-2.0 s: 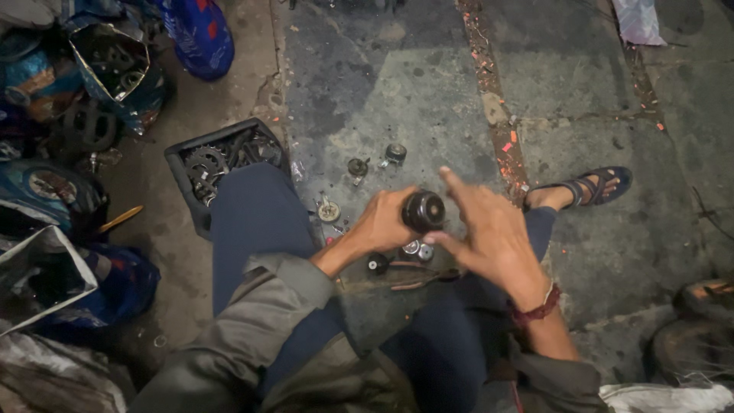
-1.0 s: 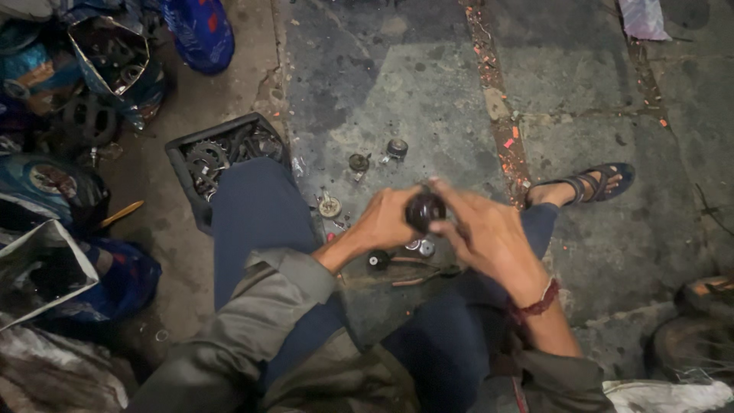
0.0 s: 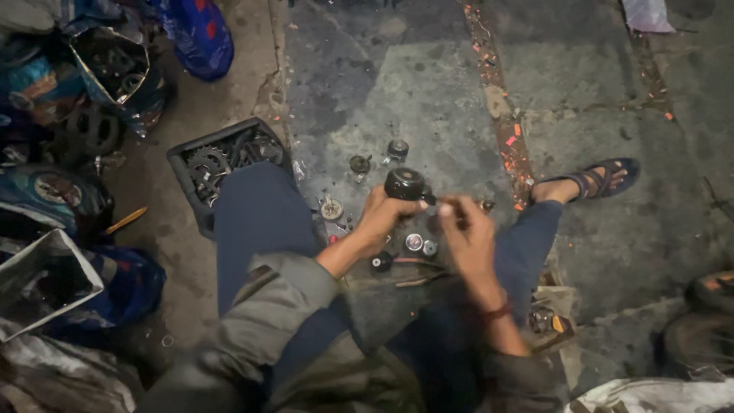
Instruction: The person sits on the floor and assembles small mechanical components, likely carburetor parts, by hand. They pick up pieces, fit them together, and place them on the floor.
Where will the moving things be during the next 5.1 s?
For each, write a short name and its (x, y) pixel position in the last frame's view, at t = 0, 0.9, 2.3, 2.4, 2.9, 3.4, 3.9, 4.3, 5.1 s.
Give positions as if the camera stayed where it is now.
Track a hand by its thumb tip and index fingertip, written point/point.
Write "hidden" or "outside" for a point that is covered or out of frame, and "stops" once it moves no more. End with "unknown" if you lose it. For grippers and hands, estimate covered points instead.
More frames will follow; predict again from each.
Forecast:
glossy black bicycle bell: (405, 186) (409, 189) (422, 203) (418, 218) (416, 224) (422, 220) (414, 219) (404, 225) (410, 223)
left hand: (422, 207)/(423, 195) (416, 216)/(424, 208) (415, 216)/(416, 193) (415, 230)/(418, 197) (424, 234)/(423, 216) (404, 209)/(421, 210) (407, 198)/(420, 211) (398, 191)/(402, 212) (403, 198)/(396, 217)
right hand: (446, 203)/(447, 198) (443, 198)/(446, 217) (424, 226)/(447, 180) (415, 238)/(429, 196) (417, 230)/(426, 217) (426, 232)/(438, 214) (425, 235)/(432, 209) (408, 234)/(421, 215) (422, 229)/(427, 227)

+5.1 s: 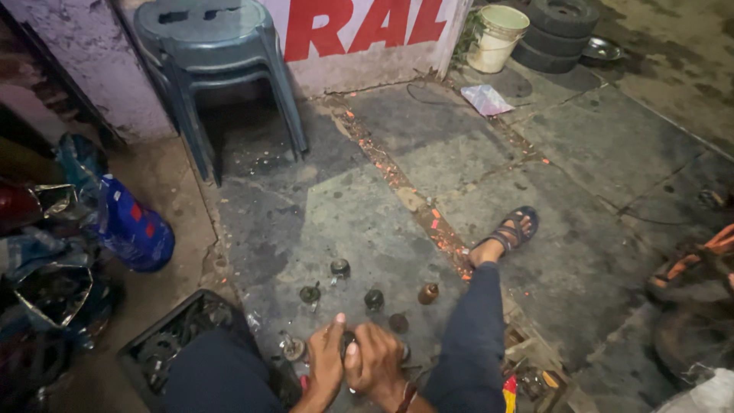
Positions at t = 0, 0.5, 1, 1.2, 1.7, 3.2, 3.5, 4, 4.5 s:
glossy black bicycle bell: (347, 342) (356, 342) (352, 329) (345, 325) (352, 330) (338, 328) (331, 326) stops
left hand: (340, 319)/(342, 340) (344, 315)/(348, 330) (332, 307)/(351, 321) (329, 305)/(346, 321) (350, 318)/(354, 332) (341, 316)/(353, 324) (326, 307)/(338, 323) (327, 307)/(339, 323) (332, 317)/(337, 329)
right hand: (350, 345)/(357, 341) (359, 335)/(358, 328) (362, 326)/(368, 308) (366, 337)/(366, 326) (375, 327)/(377, 329) (365, 320)/(360, 313) (363, 331)/(356, 313) (355, 330)/(346, 320) (376, 332)/(356, 318)

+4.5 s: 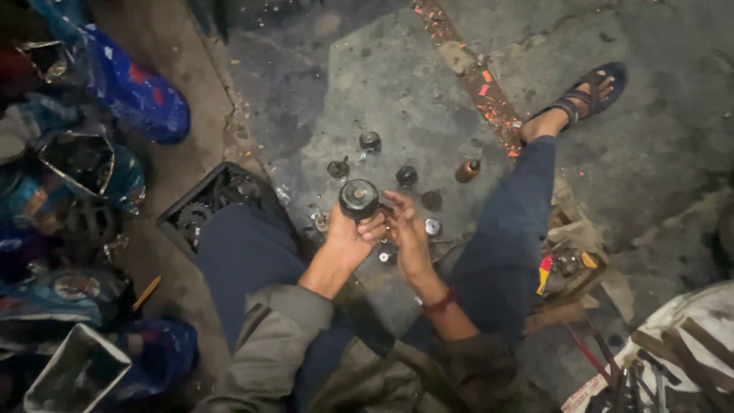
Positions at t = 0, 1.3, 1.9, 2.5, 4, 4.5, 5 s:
glossy black bicycle bell: (359, 198) (406, 210) (413, 209) (406, 219) (387, 138) (382, 134) (382, 134)
dull black bicycle bell: (406, 177) (406, 177) (406, 177) (406, 177) (406, 177) (400, 181) (372, 166)
left hand: (358, 192)/(363, 204) (366, 181)/(385, 206) (398, 218)/(397, 199) (388, 210)/(385, 206) (292, 152)/(288, 149) (339, 155)/(336, 150) (380, 192)/(382, 179)
right hand: (406, 211)/(384, 195) (414, 224)/(407, 188) (413, 227)/(420, 187) (401, 238)/(410, 200) (380, 146)/(395, 131) (402, 194)/(412, 201) (392, 182)/(398, 193)

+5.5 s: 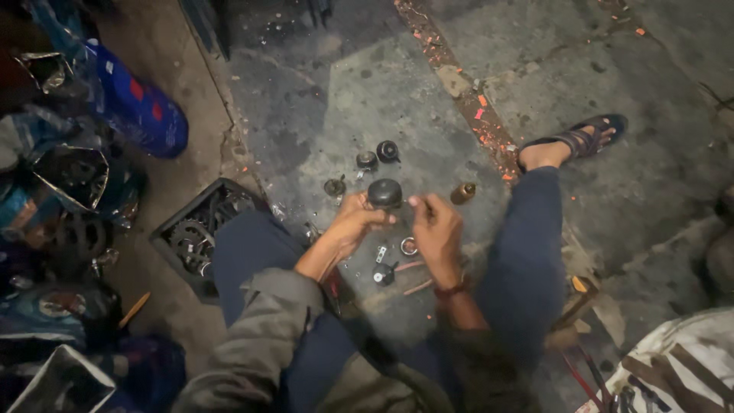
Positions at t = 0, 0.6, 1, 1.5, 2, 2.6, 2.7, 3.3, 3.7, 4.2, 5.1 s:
dull black bicycle bell: (384, 194) (380, 194) (385, 197) (383, 198) (391, 192) (398, 186) stops
worn grey metal bicycle bell: (366, 161) (366, 161) (366, 161) (366, 161) (366, 161) (360, 182) (361, 179) (378, 184) (384, 185) (376, 179) (373, 177)
left hand: (390, 218)/(394, 200) (387, 218)/(389, 198) (389, 221)/(390, 200) (375, 211)/(359, 180) (358, 191)/(347, 174) (366, 195)/(345, 174) (370, 200)/(357, 173) (379, 210)/(387, 175) (381, 213)/(388, 169) (380, 204)/(366, 156) (376, 197)/(354, 146)
right hand: (414, 197)/(420, 207) (406, 205)/(408, 214) (406, 205)/(405, 205) (400, 201)/(403, 205) (379, 184)/(388, 188) (378, 189)/(384, 198) (378, 191)/(383, 195) (392, 204)/(395, 204) (400, 207)/(401, 202) (396, 200)/(400, 199) (392, 198)/(396, 193)

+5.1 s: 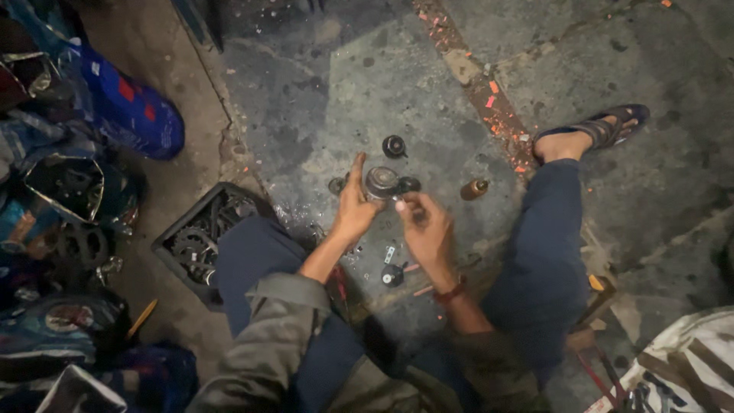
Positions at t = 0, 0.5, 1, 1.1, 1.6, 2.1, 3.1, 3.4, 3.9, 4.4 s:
worn grey metal bicycle bell: (382, 182) (382, 179) (382, 182) (388, 183) (382, 234) (359, 266) (360, 254) (355, 254) (375, 260) (379, 265)
left hand: (384, 203)/(361, 150) (380, 198)/(360, 147) (388, 197)/(357, 146) (396, 204)/(365, 153) (354, 236)/(372, 212) (343, 248)/(357, 260) (357, 250)/(367, 250) (350, 244)/(364, 250) (358, 241)/(372, 252) (369, 244)/(368, 260)
right hand: (402, 206)/(406, 200) (399, 201)/(407, 192) (398, 204)/(405, 204) (403, 201)/(408, 201) (394, 250)/(393, 257) (382, 278)/(383, 277) (389, 262)/(389, 258) (389, 251)/(391, 245) (375, 279)/(393, 242) (384, 283)/(392, 247)

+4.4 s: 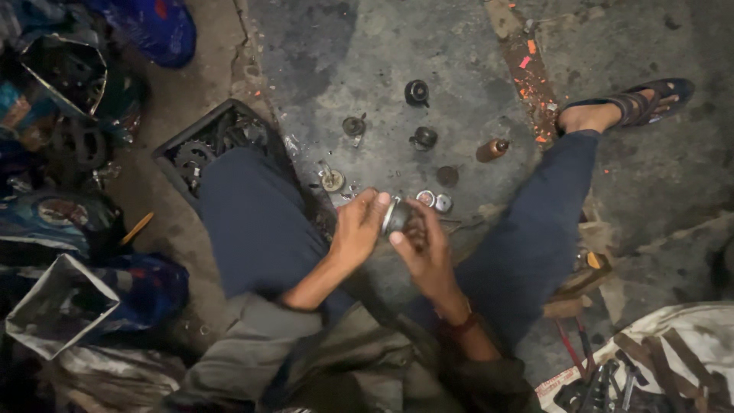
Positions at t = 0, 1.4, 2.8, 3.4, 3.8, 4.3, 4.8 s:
worn grey metal bicycle bell: (397, 217) (419, 163) (405, 163) stops
silver bell dome: (444, 203) (444, 203) (444, 203) (444, 203) (444, 203) (441, 202) (452, 181)
left hand: (384, 195)/(379, 211) (351, 176)/(336, 166) (311, 162)/(317, 162) (327, 172)/(327, 169) (330, 178)/(328, 174) (332, 180)/(330, 175) (339, 177)/(335, 173)
right hand: (393, 236)/(406, 201) (406, 171)/(427, 153) (450, 181)/(452, 181) (498, 197)/(502, 193) (477, 204)/(479, 199) (433, 207)/(441, 200) (467, 166)/(441, 180)

